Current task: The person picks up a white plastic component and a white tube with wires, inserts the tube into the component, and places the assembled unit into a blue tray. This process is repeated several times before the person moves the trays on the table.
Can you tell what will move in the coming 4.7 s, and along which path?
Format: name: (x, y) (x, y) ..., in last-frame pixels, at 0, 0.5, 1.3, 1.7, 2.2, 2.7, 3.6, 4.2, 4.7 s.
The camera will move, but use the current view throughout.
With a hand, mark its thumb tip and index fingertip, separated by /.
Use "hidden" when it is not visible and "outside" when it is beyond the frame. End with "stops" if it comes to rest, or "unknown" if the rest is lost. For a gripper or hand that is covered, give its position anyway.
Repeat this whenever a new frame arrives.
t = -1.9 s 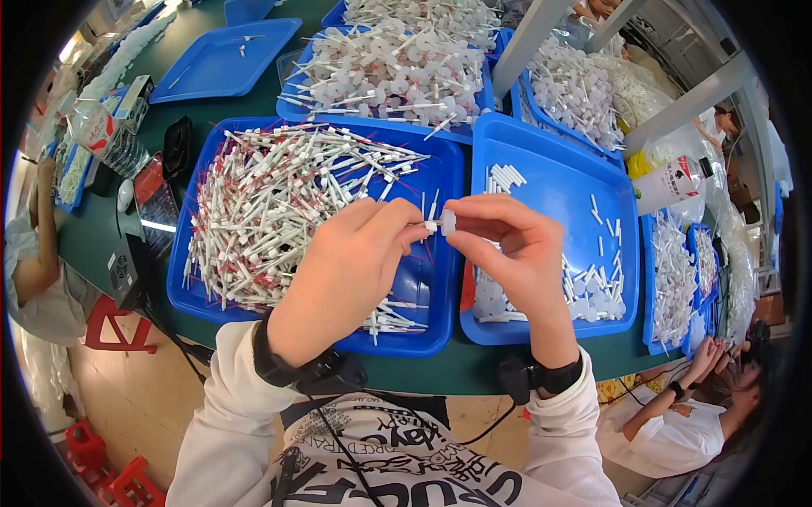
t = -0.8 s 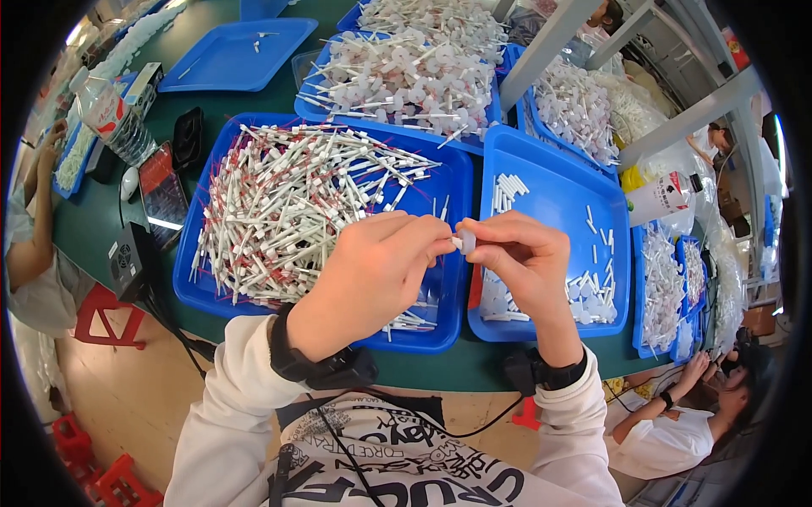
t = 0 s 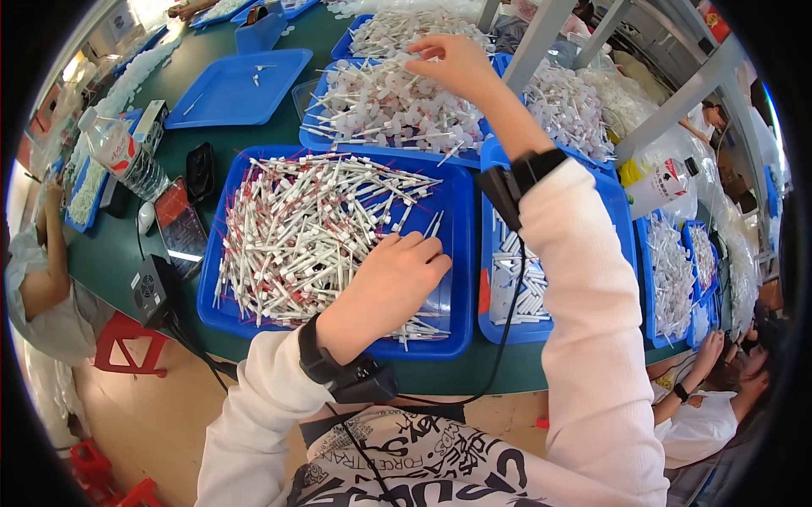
white tube with wires: hidden hidden (422, 232) (425, 250) (463, 244) (463, 247) (464, 253) (451, 205) hidden
round white plastic cap: hidden hidden (554, 280) (490, 236) (474, 243) (470, 244) (476, 251) (479, 202) hidden
left hand: (419, 279)/(444, 263) (409, 276)/(422, 264) (431, 205)/(435, 204) (460, 247)/(465, 242) (444, 253)/(453, 242) (443, 260)/(454, 246) (439, 264)/(450, 249) (430, 222)/(427, 193) (412, 263)/(419, 256)
right hand: (407, 64)/(411, 50) (597, 261)/(598, 243) (551, 287)/(553, 266) (489, 249)/(478, 217) (476, 260)/(471, 227) (471, 262)/(471, 227) (474, 262)/(470, 237) (482, 204)/(475, 186) (411, 58)/(418, 41)

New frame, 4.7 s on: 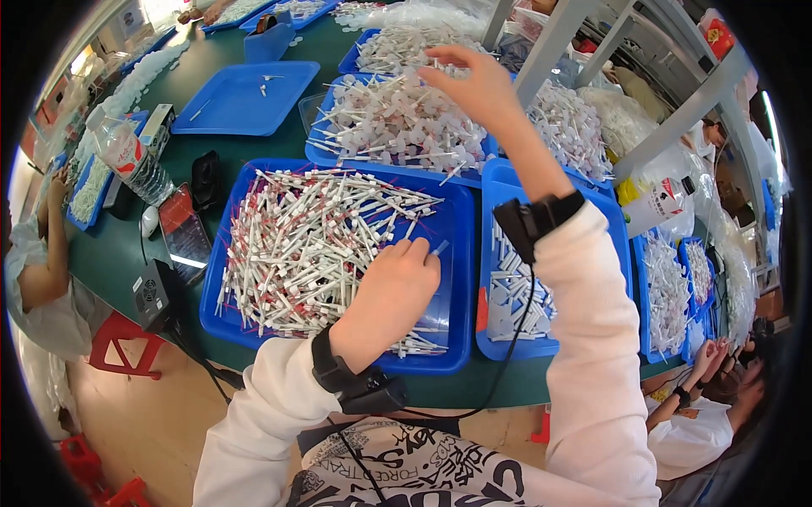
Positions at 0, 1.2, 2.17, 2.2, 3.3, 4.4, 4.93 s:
white tube with wires: hidden (464, 265) (435, 252) (434, 250) (451, 254) hidden (462, 103)
round white plastic cap: hidden (591, 314) (479, 251) (479, 249) (468, 254) (467, 271) (481, 101)
left hand: (417, 279)/(425, 272) (462, 269)/(464, 255) (456, 255)/(460, 256) (454, 255)/(458, 254) (437, 265)/(439, 253) (435, 286)/(449, 264) (409, 336)/(426, 309)
right hand: (424, 77)/(431, 59) (589, 319)/(592, 300) (488, 257)/(478, 228) (486, 259)/(477, 229) (476, 268)/(470, 240) (470, 283)/(460, 256) (481, 112)/(481, 98)

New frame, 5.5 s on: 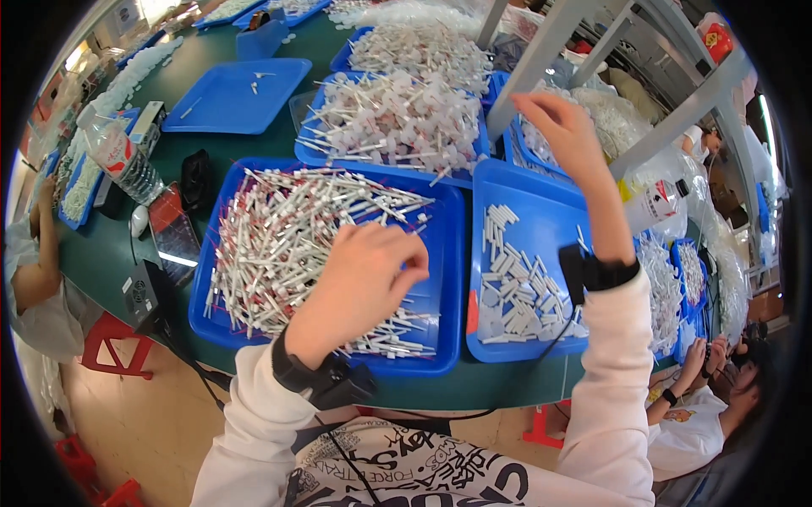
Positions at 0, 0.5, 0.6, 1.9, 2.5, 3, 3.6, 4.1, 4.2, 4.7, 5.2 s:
white tube with wires: hidden (397, 222) (396, 229) (419, 247) (414, 263) hidden hidden hidden hidden (437, 261) (444, 271)
round white plastic cap: hidden hidden hidden (590, 324) (472, 247) (458, 256) (459, 256) (461, 262) (456, 265) (460, 262) (455, 269)
left hand: (418, 276)/(416, 270) (410, 221)/(398, 205) (417, 234)/(404, 211) (438, 255)/(445, 264) (439, 264)/(442, 261) (435, 265)/(438, 257) (437, 272)/(440, 260) (433, 280)/(441, 266) (433, 280)/(442, 266) (420, 267)/(436, 250) (422, 279)/(436, 267)
right hand: (524, 111)/(519, 106) (591, 314)/(593, 302) (590, 312)/(594, 301) (583, 323)/(587, 314) (475, 258)/(464, 232) (463, 267)/(459, 241) (462, 267)/(460, 241) (463, 272)/(461, 246) (460, 276)/(458, 248) (460, 277)/(461, 249) (456, 282)/(457, 262)

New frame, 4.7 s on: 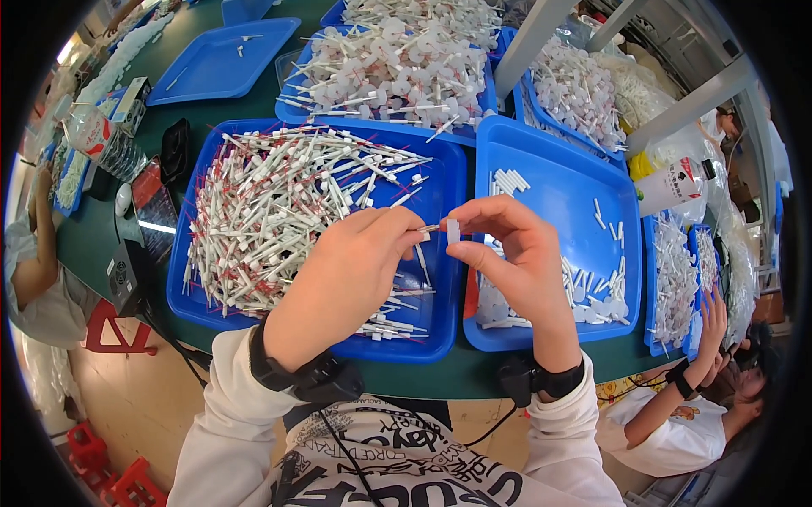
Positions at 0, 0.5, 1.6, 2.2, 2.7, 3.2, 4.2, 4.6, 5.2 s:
white tube with wires: hidden hidden hidden hidden hidden hidden (421, 201) (429, 204) (402, 236)
left hand: (404, 237)/(423, 217) (407, 251)/(423, 237) (420, 239)/(426, 226) (311, 223)/(317, 219) (289, 86)/(296, 91) (310, 95)/(297, 82) (419, 217)/(429, 192) (442, 204)/(454, 223) (430, 231)/(432, 235)
right hand: (453, 249)/(455, 216) (448, 255)/(449, 231) (525, 273)/(542, 198) (731, 409)/(753, 357) unknown

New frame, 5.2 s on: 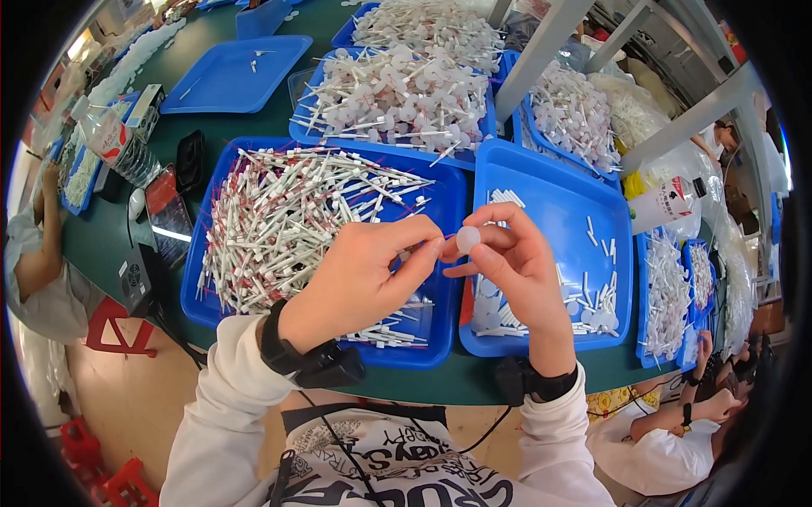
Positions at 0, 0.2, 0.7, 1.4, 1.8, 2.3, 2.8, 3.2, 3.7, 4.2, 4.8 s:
white tube with wires: (406, 253) (410, 259) (425, 251) (438, 250) (440, 230) hidden hidden hidden hidden hidden hidden
round white plastic cap: (468, 240) (463, 246) (447, 249) (448, 248) (473, 231) hidden hidden hidden hidden hidden hidden
white tube with wires: hidden hidden hidden hidden hidden hidden hidden hidden (382, 249) (408, 242) (406, 247)
round white plastic cap: hidden hidden hidden hidden hidden hidden hidden hidden (590, 291) (462, 241) (469, 244)
left hand: (431, 249)/(433, 252) (436, 254)/(438, 255) (422, 256)/(439, 241) (420, 258)/(431, 249) (424, 231)/(416, 205) (398, 276)/(398, 268) (408, 240)/(405, 227) (386, 223)/(397, 210) (375, 249)/(381, 243) (425, 252)/(433, 245) (425, 254)/(427, 252)
right hand: (472, 247)/(466, 221) (466, 257)/(464, 227) (452, 259)/(451, 230) (452, 259)/(449, 234) (481, 233)/(479, 209) (468, 64)/(472, 50) (594, 297)/(598, 286) (574, 311)/(580, 295) (588, 298)/(595, 285) (475, 247)/(464, 219) (474, 251)/(465, 222)

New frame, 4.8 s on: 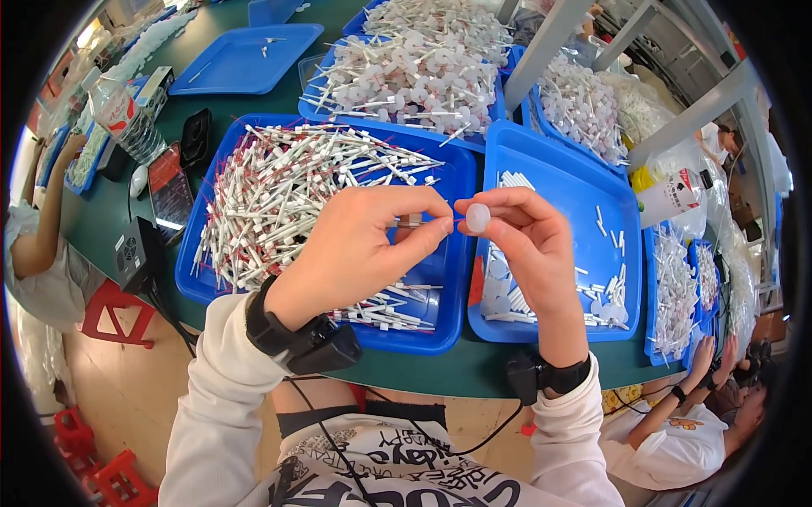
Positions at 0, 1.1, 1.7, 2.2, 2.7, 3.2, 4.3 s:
white tube with wires: (411, 221) (438, 222) (444, 225) (446, 227) (456, 237) (452, 242) (484, 77)
round white plastic cap: (477, 218) (456, 221) (456, 221) (458, 225) (472, 233) (463, 238) (507, 74)
left hand: (431, 228)/(433, 227) (405, 231)/(428, 217) (398, 234)/(431, 214) (401, 237)/(436, 217) (413, 249)/(440, 229) (404, 258)/(435, 228) (424, 257)/(426, 234)
right hand: (482, 225)/(473, 196) (462, 234)/(458, 204) (460, 231)/(454, 203) (459, 234)/(452, 206) (470, 248)/(467, 217) (463, 254)/(461, 225) (507, 88)/(509, 71)

